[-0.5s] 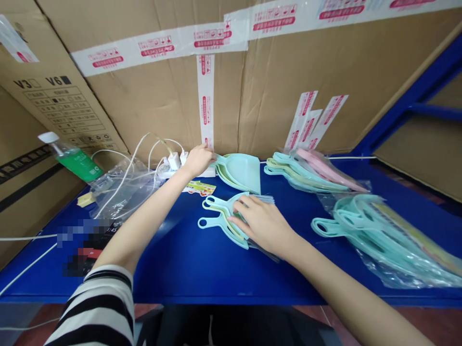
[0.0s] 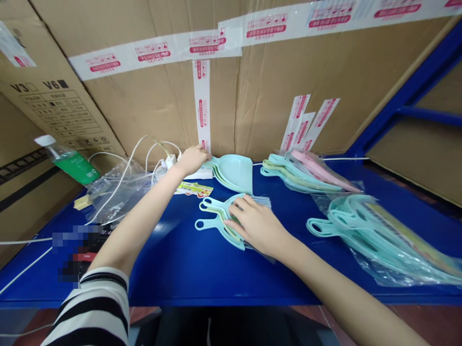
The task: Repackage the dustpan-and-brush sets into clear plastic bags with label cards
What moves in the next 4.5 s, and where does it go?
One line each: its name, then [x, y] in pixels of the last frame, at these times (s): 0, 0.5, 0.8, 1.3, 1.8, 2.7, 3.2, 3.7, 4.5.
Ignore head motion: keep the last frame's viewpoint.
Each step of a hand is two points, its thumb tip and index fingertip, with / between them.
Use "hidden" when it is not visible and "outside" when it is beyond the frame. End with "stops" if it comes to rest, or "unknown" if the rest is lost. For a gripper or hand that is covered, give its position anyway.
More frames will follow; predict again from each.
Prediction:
teal hand brush: [240, 205] [240, 206] [238, 207] [241, 205] [240, 205] [242, 223] stops
teal dustpan: [375, 225] [375, 225] [375, 225] [375, 225] [375, 225] [375, 225] [361, 223] [313, 200] [210, 203]
teal hand brush: [375, 221] [375, 221] [375, 221] [375, 221] [375, 221] [375, 221] [363, 220] [316, 199] [212, 201]
clear plastic bag: [386, 231] [386, 231] [386, 231] [386, 231] [386, 231] [386, 231] [369, 228] [322, 206] [220, 212]
yellow label card: [403, 229] [403, 229] [403, 229] [403, 229] [403, 229] [403, 229] [380, 222] [322, 201] [208, 189]
left hand: [204, 159]/[206, 163] [205, 172]/[205, 175] [206, 175]/[211, 175] [207, 173]/[216, 171] [217, 183]/[216, 174] [186, 203]/[201, 197] [186, 212]/[199, 209] [193, 227]/[210, 216] [198, 226]/[201, 214]
right hand: [225, 220]/[230, 218] [224, 221]/[230, 217] [223, 220]/[229, 217] [223, 221]/[229, 218] [224, 221]/[229, 217] [273, 197]/[270, 203] [375, 242]/[389, 245] [292, 247]/[289, 250] [245, 194]/[242, 190]

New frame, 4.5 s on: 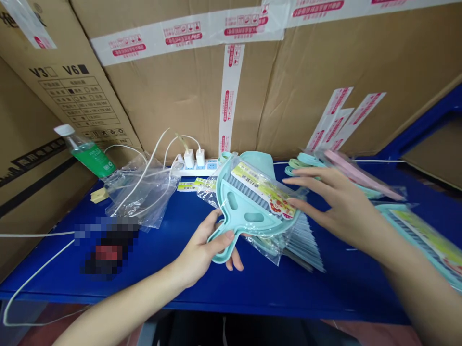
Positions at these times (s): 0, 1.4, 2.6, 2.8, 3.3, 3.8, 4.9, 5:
teal dustpan: [249, 204] [259, 209] [235, 241] [222, 247] [186, 262] [202, 248] [266, 231] [268, 213]
teal hand brush: [250, 202] [261, 207] [236, 237] [224, 242] [190, 257] [205, 243] [272, 218] [271, 203]
clear plastic bag: [256, 213] [267, 220] [243, 252] [230, 256] [195, 273] [208, 261] [216, 255] [186, 231]
yellow label card: [263, 189] [273, 200] [250, 215] [236, 218] [212, 183] [205, 191] stops
left hand: [242, 230]/[236, 215] [246, 235]/[242, 226] [209, 269]/[216, 244] [196, 278]/[204, 248] [157, 297]/[170, 263] [169, 277]/[176, 244] [184, 213]/[189, 225] [156, 206]/[164, 202]
right hand: [290, 196]/[284, 191] [291, 193]/[279, 196] [258, 208]/[242, 205] [238, 216]/[226, 205] [211, 179]/[210, 180] [230, 204]/[222, 205] [284, 198]/[275, 198] [291, 190]/[282, 189]

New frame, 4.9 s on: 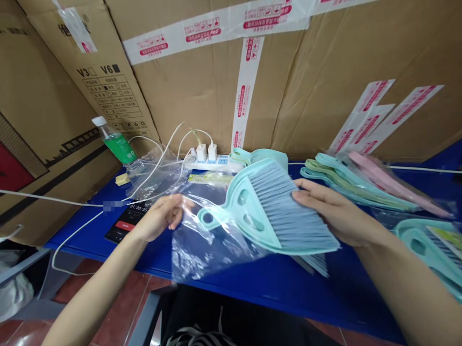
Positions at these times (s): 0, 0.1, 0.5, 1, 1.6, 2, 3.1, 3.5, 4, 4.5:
teal dustpan: [260, 219] [265, 204] [265, 200] [260, 201] [254, 203] [253, 204] [251, 205] [251, 205] [252, 202] [264, 187]
teal hand brush: [269, 209] [270, 195] [269, 191] [265, 193] [260, 196] [259, 198] [257, 198] [257, 198] [258, 196] [267, 206]
clear plastic bag: [213, 235] [190, 214] [169, 198] [159, 181] [163, 175] [160, 174] [165, 184] [164, 182] [164, 176] [164, 176]
left hand: [189, 198]/[193, 209] [167, 190]/[173, 187] [150, 201]/[151, 187] [148, 198]/[145, 184] [158, 190]/[164, 178] [166, 190]/[178, 186] [174, 181]/[169, 179] [166, 185]/[166, 182] [227, 209]/[231, 196] [238, 215]/[243, 204]
right hand: [285, 192]/[279, 193] [292, 185]/[288, 185] [293, 181]/[295, 183] unknown

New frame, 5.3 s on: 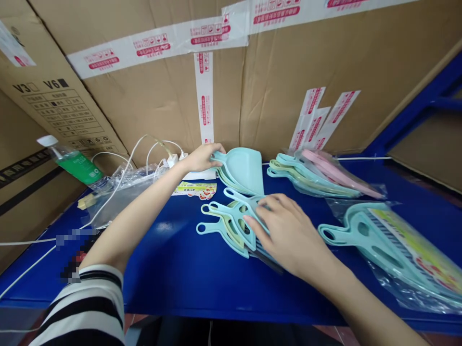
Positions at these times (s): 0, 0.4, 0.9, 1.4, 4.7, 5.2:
teal hand brush: [258, 210] [251, 214] [252, 217] [254, 212] hidden hidden
teal dustpan-and-brush set: [386, 240] [386, 240] [386, 240] [386, 240] [324, 238] [312, 228]
clear plastic bag: [397, 253] [397, 253] [397, 253] [397, 253] [332, 252] [325, 243]
yellow label card: [413, 241] [413, 241] [413, 241] [413, 241] [372, 253] [359, 241]
left hand: [220, 165]/[223, 158] [216, 163]/[223, 158] [221, 164]/[223, 159] [237, 194]/[239, 191] [281, 261]/[285, 222] [288, 241]/[283, 217]
right hand: [243, 214]/[252, 219] [238, 228]/[245, 229] [241, 222]/[243, 221] [239, 216]/[238, 214] unknown

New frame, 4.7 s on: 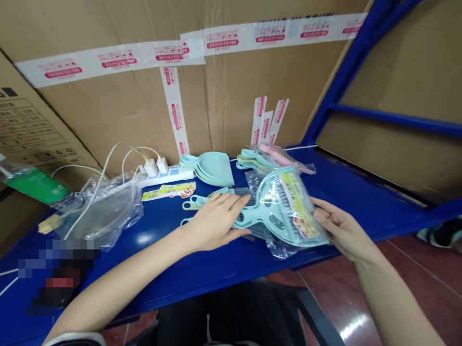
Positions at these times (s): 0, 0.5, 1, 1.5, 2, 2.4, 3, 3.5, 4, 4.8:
teal dustpan-and-brush set: [280, 209] [277, 204] [252, 203] [247, 208] [216, 206] [175, 207] [179, 196] [186, 199] [186, 204] [188, 203]
clear plastic bag: [284, 215] [284, 212] [261, 212] [258, 215] [224, 213] [180, 215] [189, 204] [193, 206] [191, 214] [191, 214]
yellow label card: [297, 204] [295, 201] [268, 201] [263, 206] [231, 201] [192, 200] [197, 190] [203, 195] [205, 202] [217, 185]
left hand: [252, 230]/[251, 200] [253, 213]/[249, 197] [222, 215]/[222, 200] [219, 220]/[219, 204] [191, 219]/[193, 204] [155, 225]/[159, 211] [157, 214]/[161, 201] [160, 217]/[166, 204] [160, 221]/[167, 207] [158, 223]/[165, 208]

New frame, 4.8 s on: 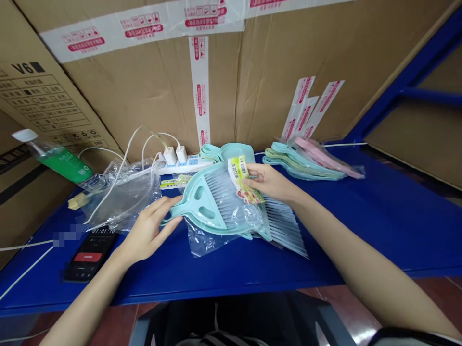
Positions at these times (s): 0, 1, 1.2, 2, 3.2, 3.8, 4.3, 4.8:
teal dustpan-and-brush set: [215, 200] [166, 223] [172, 215] [200, 194] [206, 182] stops
clear plastic bag: [219, 213] [168, 240] [174, 237] [173, 224] [122, 205] [129, 207] stops
yellow label card: [244, 180] [187, 186] hidden hidden [181, 201] stops
left hand: [178, 216]/[184, 200] [124, 253]/[134, 233] [130, 242]/[139, 223] [160, 206]/[165, 188] [128, 210]/[126, 200] [136, 202]/[137, 197] [141, 203]/[141, 192] [143, 199]/[144, 192]
right hand: [236, 182]/[228, 178] [193, 192]/[185, 193] [203, 199]/[198, 201] [218, 187]/[217, 187] [221, 184]/[218, 179] stops

